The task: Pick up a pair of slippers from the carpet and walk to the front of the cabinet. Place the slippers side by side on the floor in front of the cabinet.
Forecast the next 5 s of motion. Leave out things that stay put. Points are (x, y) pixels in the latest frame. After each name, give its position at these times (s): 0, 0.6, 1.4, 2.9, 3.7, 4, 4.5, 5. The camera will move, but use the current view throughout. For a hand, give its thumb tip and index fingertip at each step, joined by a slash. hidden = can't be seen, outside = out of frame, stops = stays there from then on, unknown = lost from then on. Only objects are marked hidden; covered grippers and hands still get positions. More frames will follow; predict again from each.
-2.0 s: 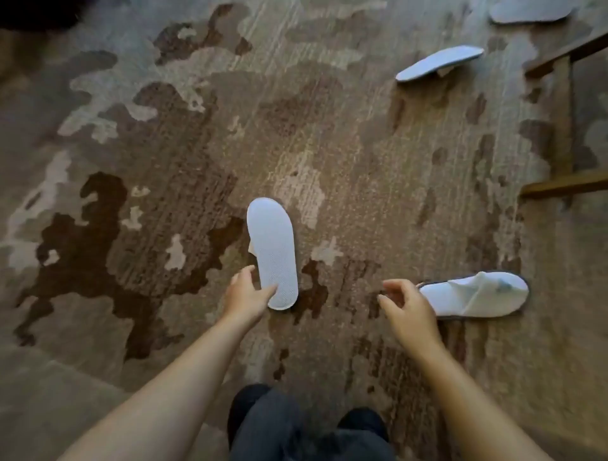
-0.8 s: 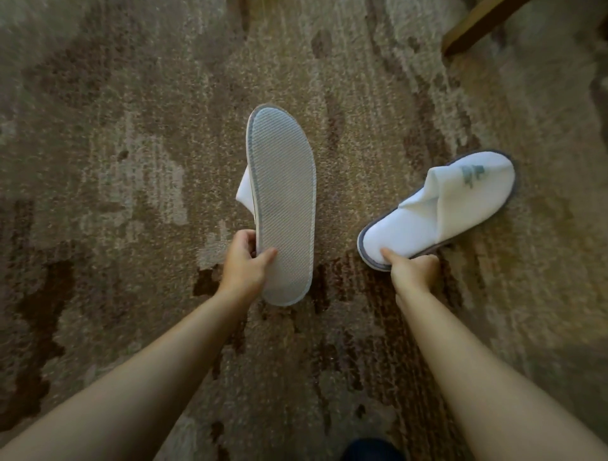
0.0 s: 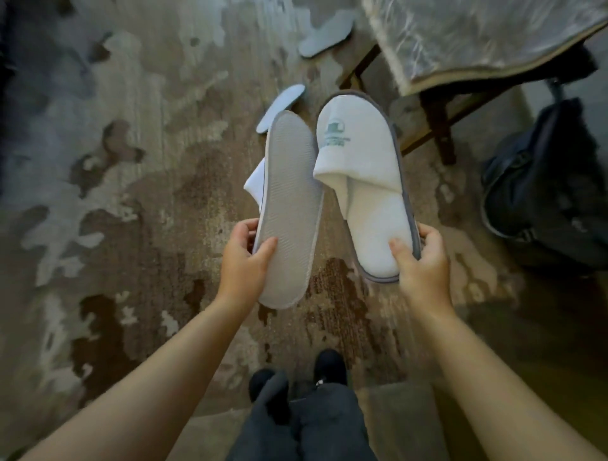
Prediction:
white slipper with green logo: (288, 209) outside hidden outside outside outside outside outside
white slipper with green logo: (368, 185) outside hidden outside outside outside stops
left hand: (274, 231)/(271, 222) (597, 243)/outside unknown
right hand: (394, 234)/(405, 219) outside unknown

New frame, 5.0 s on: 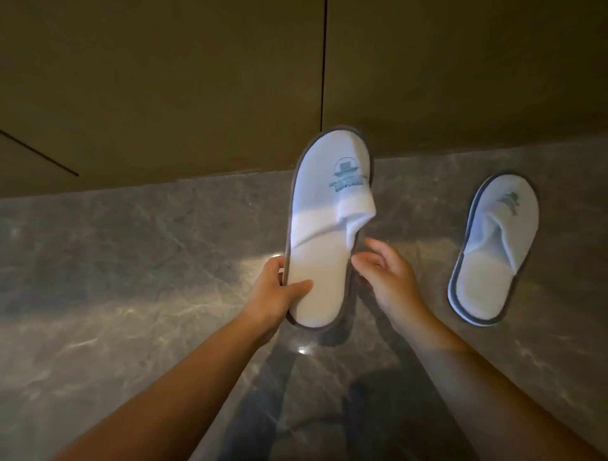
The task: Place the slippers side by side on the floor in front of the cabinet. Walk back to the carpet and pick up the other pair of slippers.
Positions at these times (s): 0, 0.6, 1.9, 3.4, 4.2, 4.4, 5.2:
white slipper with green logo: (328, 228) (281, 246) (272, 244) stops
white slipper with green logo: (495, 248) (495, 248) (495, 248) (358, 236) (355, 235) (355, 235) hidden
left hand: (312, 281)/(301, 263) (298, 324)/(284, 260) (291, 320)/(287, 277) (294, 319)/(285, 267) (299, 318)/(287, 267) (299, 318)/(288, 267) unknown
right hand: (348, 256)/(355, 239) (337, 311)/(351, 269) (341, 305)/(354, 268) (336, 301)/(377, 264) stops

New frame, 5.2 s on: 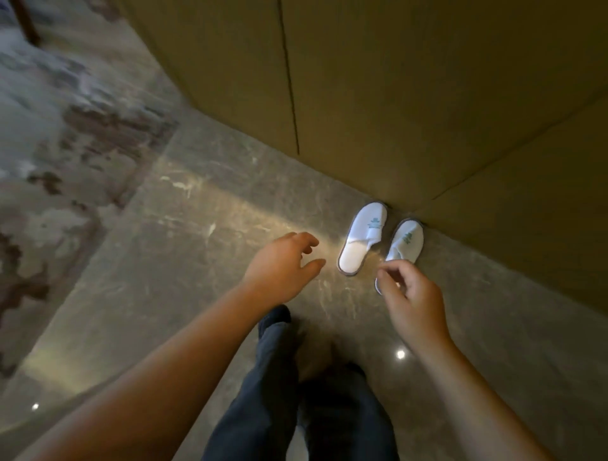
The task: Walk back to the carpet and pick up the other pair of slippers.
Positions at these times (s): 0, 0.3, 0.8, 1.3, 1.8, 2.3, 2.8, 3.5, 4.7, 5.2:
left hand: (324, 254)/(318, 234) (23, 204)/(39, 160) outside outside outside outside outside outside outside outside
right hand: (373, 271)/(369, 270) (98, 207)/(11, 196) outside outside outside outside outside outside outside outside

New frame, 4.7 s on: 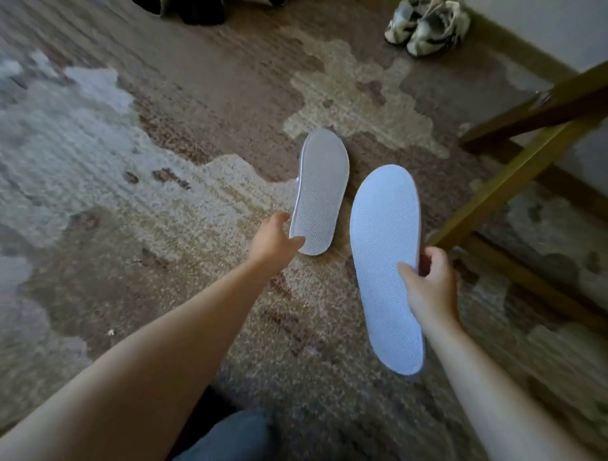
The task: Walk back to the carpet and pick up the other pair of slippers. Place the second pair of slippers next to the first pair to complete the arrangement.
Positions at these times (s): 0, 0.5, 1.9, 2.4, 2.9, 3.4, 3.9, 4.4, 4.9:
left hand: (302, 234)/(285, 211) (307, 231)/(300, 228) unknown

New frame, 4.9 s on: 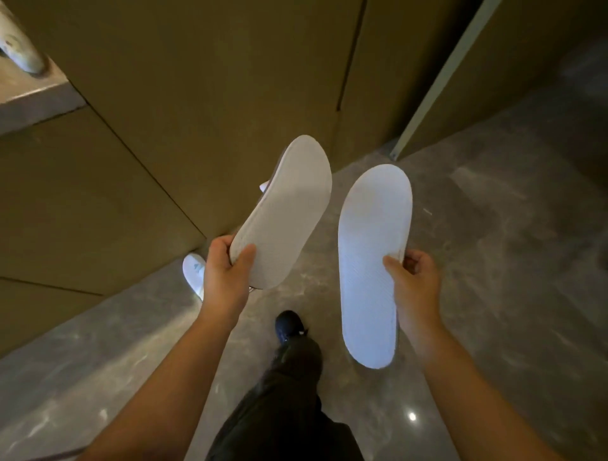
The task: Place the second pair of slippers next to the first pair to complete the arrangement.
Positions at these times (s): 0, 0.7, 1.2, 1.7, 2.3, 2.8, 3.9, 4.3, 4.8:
white slipper with green logo: (373, 264) (338, 226) (330, 223) stops
white slipper with green logo: (285, 213) (296, 199) (298, 216) (305, 213) (288, 230) (267, 247) stops
left hand: (248, 244)/(241, 241) (288, 219)/(284, 218) (292, 233)/(290, 233) (295, 232)/(295, 231) (287, 237)/(278, 234) (267, 253)/(258, 252) (287, 265)/(265, 256) stops
right hand: (383, 253)/(393, 251) (338, 213)/(341, 215) (330, 217)/(334, 214) (306, 217)/(310, 213) (293, 229)/(292, 222) (289, 247)/(289, 235) (291, 254)/(288, 240) stops

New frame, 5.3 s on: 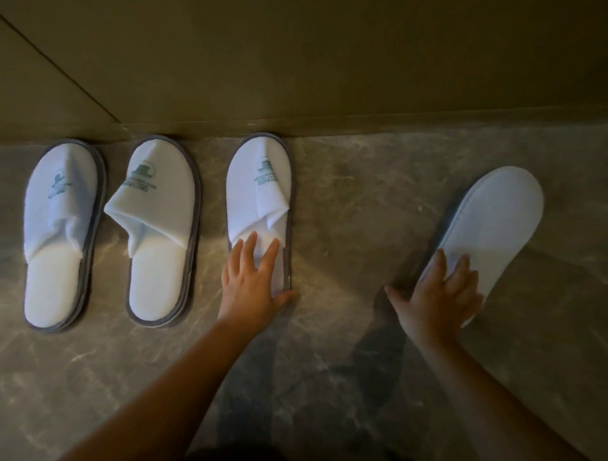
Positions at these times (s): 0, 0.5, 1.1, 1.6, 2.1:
white slipper with green logo: (483, 242) (406, 203) (405, 216) (373, 222) (353, 217)
left hand: (297, 288)/(272, 234) (298, 285)/(274, 235) (296, 288)/(275, 235) (280, 290)/(273, 240) (281, 290)/(274, 239)
right hand: (385, 290)/(439, 249) (391, 273)/(418, 243) (396, 276)/(442, 252) (348, 293)/(393, 245) (323, 284)/(370, 240)

